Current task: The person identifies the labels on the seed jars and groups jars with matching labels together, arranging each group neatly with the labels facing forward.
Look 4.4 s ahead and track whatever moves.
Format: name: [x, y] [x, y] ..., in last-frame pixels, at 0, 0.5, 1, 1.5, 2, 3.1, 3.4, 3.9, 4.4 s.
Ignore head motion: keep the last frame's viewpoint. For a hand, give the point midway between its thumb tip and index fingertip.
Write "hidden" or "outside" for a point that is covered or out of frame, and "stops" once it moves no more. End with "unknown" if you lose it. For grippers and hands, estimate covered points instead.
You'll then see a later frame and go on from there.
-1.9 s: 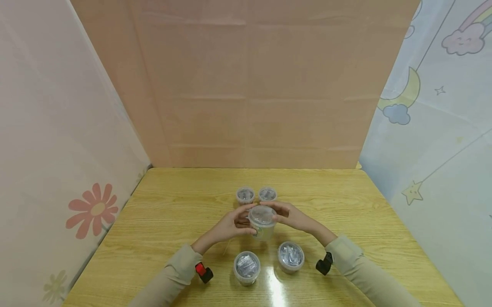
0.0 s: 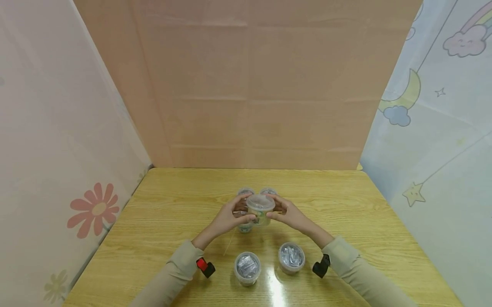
seed jar with yellow label: [261, 210] [261, 209] [261, 207] [258, 204] [257, 203] [252, 205] [250, 207] [249, 215] [248, 223]
left hand: [256, 208] [255, 206] [254, 205] [251, 202] [251, 201] [245, 201] [243, 204] [242, 214] [241, 222]
right hand: [269, 206] [272, 204] [272, 202] [271, 201] [271, 198] [266, 203] [264, 206] [262, 215] [261, 223]

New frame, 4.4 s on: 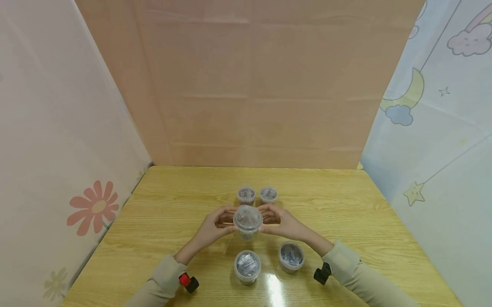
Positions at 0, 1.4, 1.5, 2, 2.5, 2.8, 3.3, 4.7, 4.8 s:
seed jar with yellow label: [248, 222] [246, 235] [246, 236] [246, 237] [246, 239] stops
left hand: [241, 221] [240, 238] [240, 239] [239, 240] [239, 242] stops
right hand: [262, 223] [259, 237] [259, 238] [258, 239] [258, 241] stops

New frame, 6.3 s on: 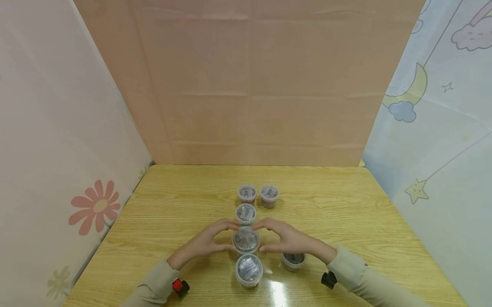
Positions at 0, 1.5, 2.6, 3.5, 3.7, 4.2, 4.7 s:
seed jar with teal label: [249, 270] [249, 270] [249, 271] [249, 271] [249, 269] [250, 262] [251, 258]
left hand: [240, 243] [245, 273] [243, 277] [244, 274] [244, 272] [244, 264] [246, 258]
right hand: [259, 242] [257, 272] [256, 274] [258, 271] [258, 269] [259, 261] [260, 256]

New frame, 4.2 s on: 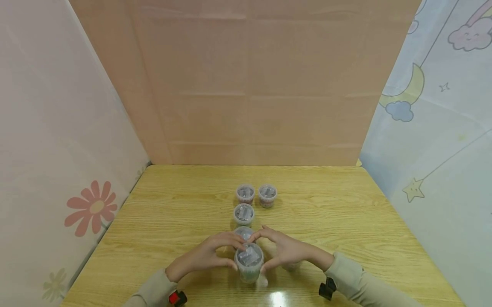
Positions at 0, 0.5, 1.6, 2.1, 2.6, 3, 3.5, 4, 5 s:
seed jar with teal label: [249, 262] [250, 258] [252, 241] [253, 233] [254, 231] [257, 224] [256, 221] [256, 218] [257, 211]
left hand: [243, 264] [245, 257] [247, 238] [249, 232] [249, 226] [252, 221] [255, 221] [254, 218] [252, 210]
right hand: [258, 261] [259, 255] [261, 233] [261, 227] [261, 227] [264, 222] [264, 219] [265, 216] [268, 212]

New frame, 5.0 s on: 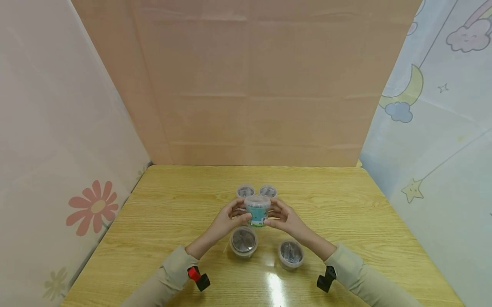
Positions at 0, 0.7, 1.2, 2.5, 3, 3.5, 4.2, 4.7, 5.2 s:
seed jar with teal label: [258, 211] [258, 208] [258, 208] [259, 206] [260, 207] [262, 206] [264, 206] [267, 205] [268, 207]
left hand: [253, 210] [254, 210] [255, 211] [254, 207] [254, 205] [256, 203] [258, 202] [263, 202] [265, 204]
right hand: [268, 211] [270, 209] [269, 210] [272, 208] [275, 205] [276, 203] [279, 204] stops

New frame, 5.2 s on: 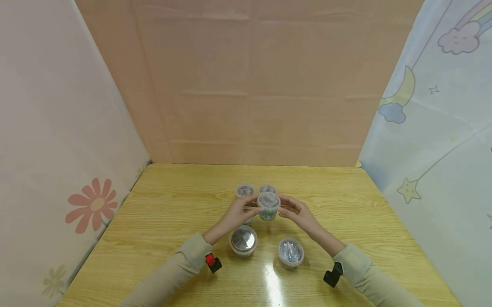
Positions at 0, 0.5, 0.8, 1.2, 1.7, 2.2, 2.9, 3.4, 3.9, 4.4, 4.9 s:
left hand: [266, 204] [267, 206] [267, 208] [267, 212] [267, 215] [266, 216] [266, 216] [265, 214] [267, 213] [269, 217] [275, 228]
right hand: [282, 205] [281, 207] [282, 210] [280, 212] [280, 215] [280, 216] [281, 216] [283, 214] [287, 215] [288, 219] [287, 226]

